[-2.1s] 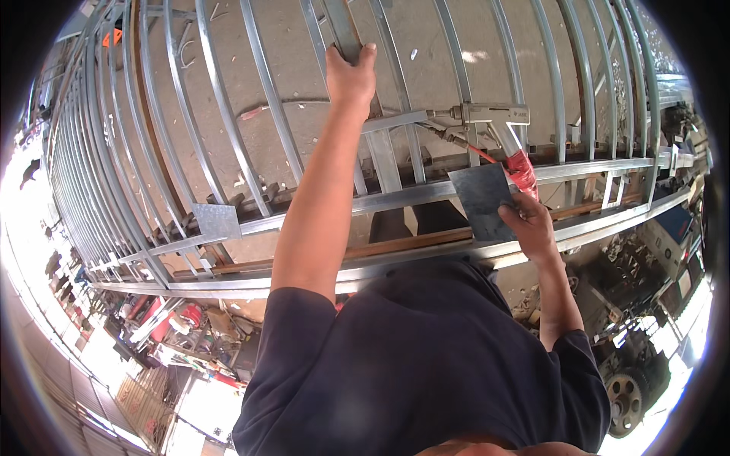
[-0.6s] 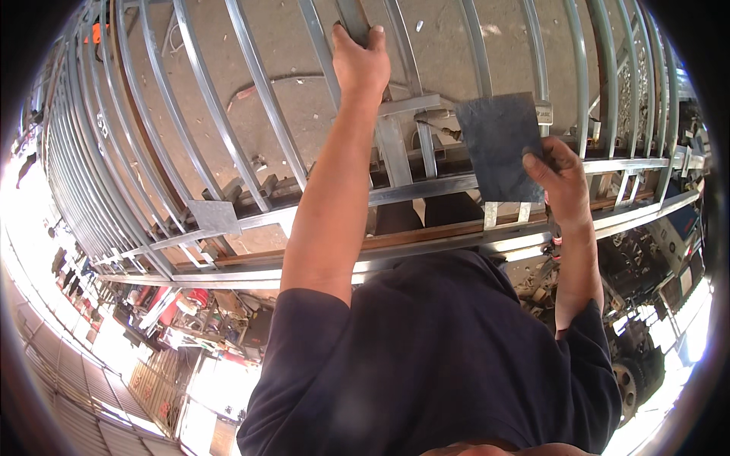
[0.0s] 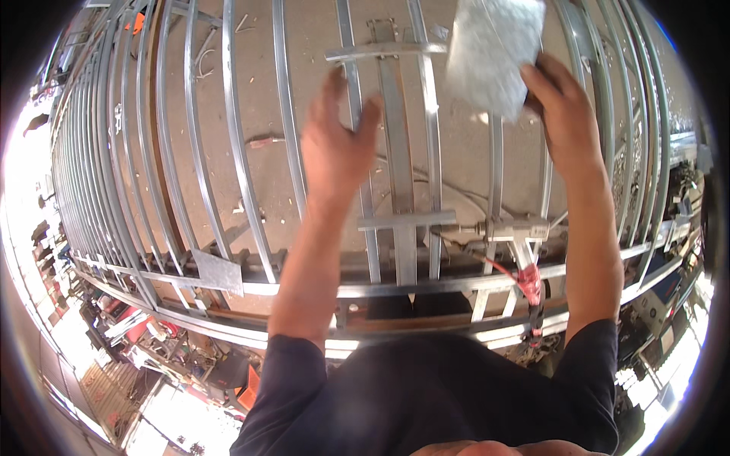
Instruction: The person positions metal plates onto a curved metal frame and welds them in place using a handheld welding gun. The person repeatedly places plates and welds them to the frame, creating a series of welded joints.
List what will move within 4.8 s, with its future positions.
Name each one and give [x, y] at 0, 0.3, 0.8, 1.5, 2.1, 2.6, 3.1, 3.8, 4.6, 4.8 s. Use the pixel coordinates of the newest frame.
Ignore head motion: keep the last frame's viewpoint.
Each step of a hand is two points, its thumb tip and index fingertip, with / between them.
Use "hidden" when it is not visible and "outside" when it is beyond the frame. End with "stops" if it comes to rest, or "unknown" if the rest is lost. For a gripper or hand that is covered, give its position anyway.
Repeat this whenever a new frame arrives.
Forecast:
square metal plate: [494, 55] outside [377, 1] [377, 3] [387, 3] outside outside [382, 2] stops
welding gun with red-taped handle: [519, 237] [519, 237] [519, 237] [519, 237] [520, 238] [554, 267] outside outside [430, 5] [431, 6]
left hand: [384, 102]/[334, 73] outside outside outside outside outside outside stops
right hand: [525, 66]/[519, 56] outside outside outside [517, 287]/[532, 263] [545, 312]/[549, 292] [556, 37]/[552, 20] outside outside outside

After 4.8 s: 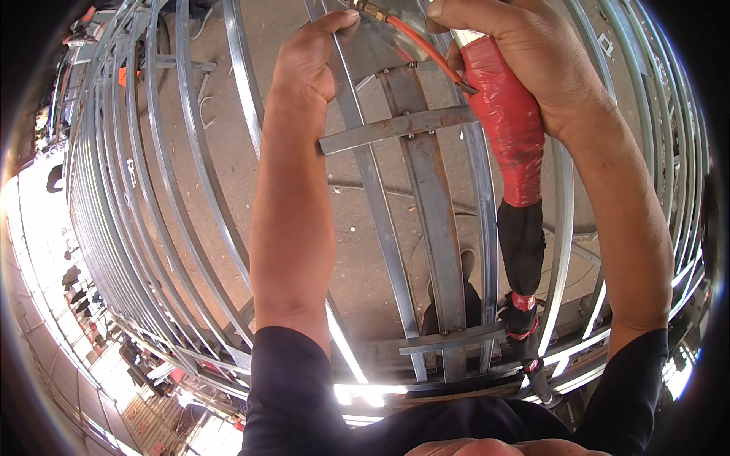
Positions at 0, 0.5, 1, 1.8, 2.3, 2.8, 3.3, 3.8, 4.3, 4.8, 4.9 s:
welding gun with red-taped handle: [470, 30] [470, 31] [477, 30] [529, 95] [525, 96] [526, 96] [534, 96] [541, 106] [155, 131] [191, 117] [205, 109]
left hand: [350, 15]/[346, 15] [347, 19]/[344, 16] [349, 18]/[348, 19] [331, 9]/[342, 17] [325, 7]/[341, 14] [336, 1]/[351, 9] outside/[352, 8] [342, 1]/[353, 10] [375, 11]/[372, 20] [386, 8]/[386, 16] [391, 8]/[395, 18]
right hand: [446, 8]/outside [447, 34]/[436, 11] outside [529, 163]/[513, 136] [513, 169]/[505, 151] [511, 172]/[507, 152] [520, 177]/[517, 152] [532, 183]/[527, 151] unknown

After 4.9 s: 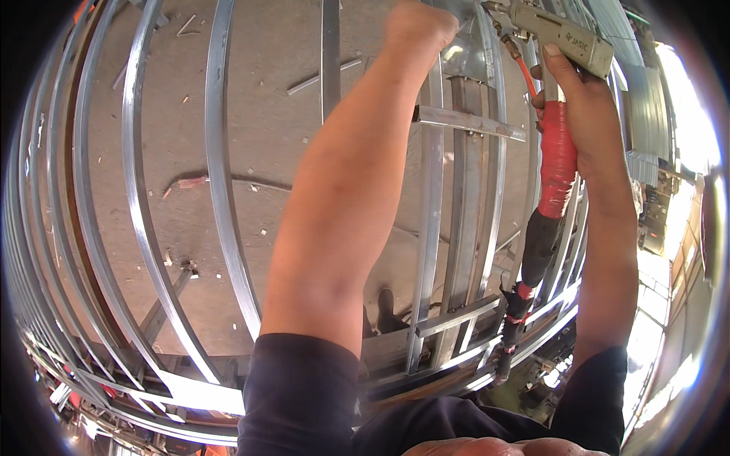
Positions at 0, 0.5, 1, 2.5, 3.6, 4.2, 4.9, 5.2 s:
welding gun with red-taped handle: [557, 55] [535, 60] [522, 53] [561, 154] [537, 148] [539, 157] [623, 273] [592, 348]
left hand: [440, 28]/[433, 36] [454, 30]/[450, 42] [463, 21]/[450, 31] [462, 25]/[453, 33] [466, 35]/[458, 35] [471, 34]/[469, 33] [461, 13]/[448, 30] [436, 3]/[409, 4]
right hand: [544, 44]/[540, 65] [511, 56]/[523, 72] [493, 52]/[508, 66] [541, 174]/[553, 183] [509, 162]/[532, 161] [512, 173]/[534, 165] [612, 306]/[605, 285] [580, 365]/[581, 341]

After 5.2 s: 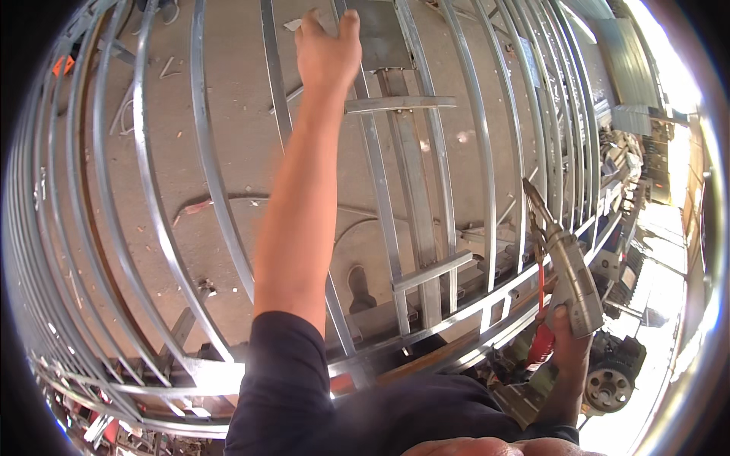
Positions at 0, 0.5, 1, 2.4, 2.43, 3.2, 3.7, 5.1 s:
square metal plate: [217, 376] [217, 376] [217, 376] [217, 376] [217, 376] [264, 390] [301, 388] [117, 117]
steel spacing jig with two crossbars: [416, 188] [415, 183] outside [182, 432] [181, 431] [113, 330] [178, 253] [170, 259]
welding gun with red-taped handle: [570, 285] [548, 349] [445, 395] [344, 306] [344, 310] [333, 337] stops
left hand: [350, 20]/[333, 26] [441, 196]/[407, 181] outside/[288, 450] [208, 446]/[191, 429] [206, 446]/[190, 430] [122, 342]/[110, 312] [191, 261]/[181, 252] [96, 125]/[101, 120]
right hand: [562, 304]/[562, 282] [526, 358]/[552, 325] [435, 402]/[433, 376] [347, 321]/[355, 301] [349, 323]/[359, 302] [279, 386]/[287, 371] [326, 388]/[328, 380] [127, 77]/[140, 69]

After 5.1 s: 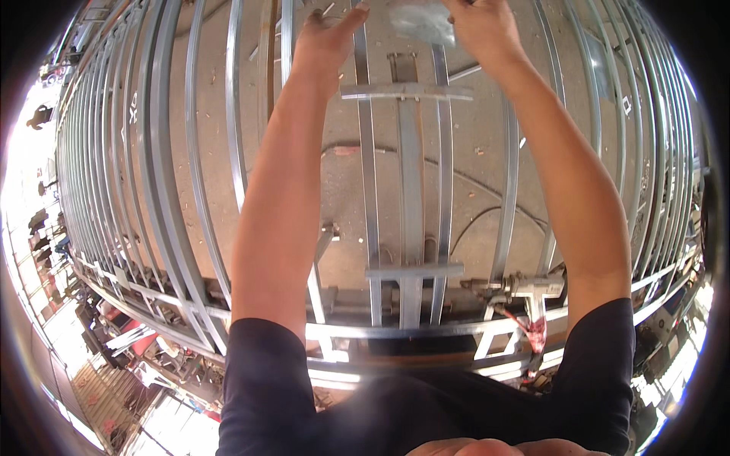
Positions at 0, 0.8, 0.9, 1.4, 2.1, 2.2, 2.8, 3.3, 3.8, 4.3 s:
square metal plate: [423, 21] [397, 30] [396, 31] [396, 31] [396, 32] [396, 33] stops
left hand: [363, 14]/[344, 16] [383, 9]/[384, 15] [382, 11]/[382, 16] [381, 12]/[383, 17] [373, 10]/[372, 12] [371, 11]/[369, 12] [374, 12]/[374, 15] stops
right hand: outside [415, 16]/[420, 22] [413, 16]/[418, 22] [414, 23]/[417, 28] [412, 26]/[411, 27] [413, 27]/[409, 26] [413, 28]/[402, 34] stops

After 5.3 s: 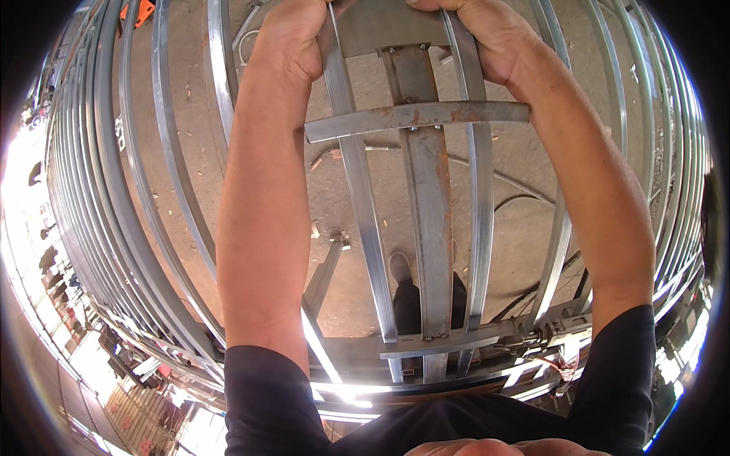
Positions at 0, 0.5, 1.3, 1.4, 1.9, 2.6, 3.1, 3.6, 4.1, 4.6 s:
square metal plate: [389, 23] [387, 24] [397, 13] [387, 4] outside [387, 7] [390, 16] stops
welding gun with red-taped handle: [569, 328] [569, 328] [569, 328] [568, 333] [625, 422] outside outside [495, 5] stops
right hand: [411, 0]/[398, 14] outside/[396, 13] [557, 360]/[575, 339] [557, 355]/[572, 340] [608, 398]/[609, 389] outside outside outside outside outside

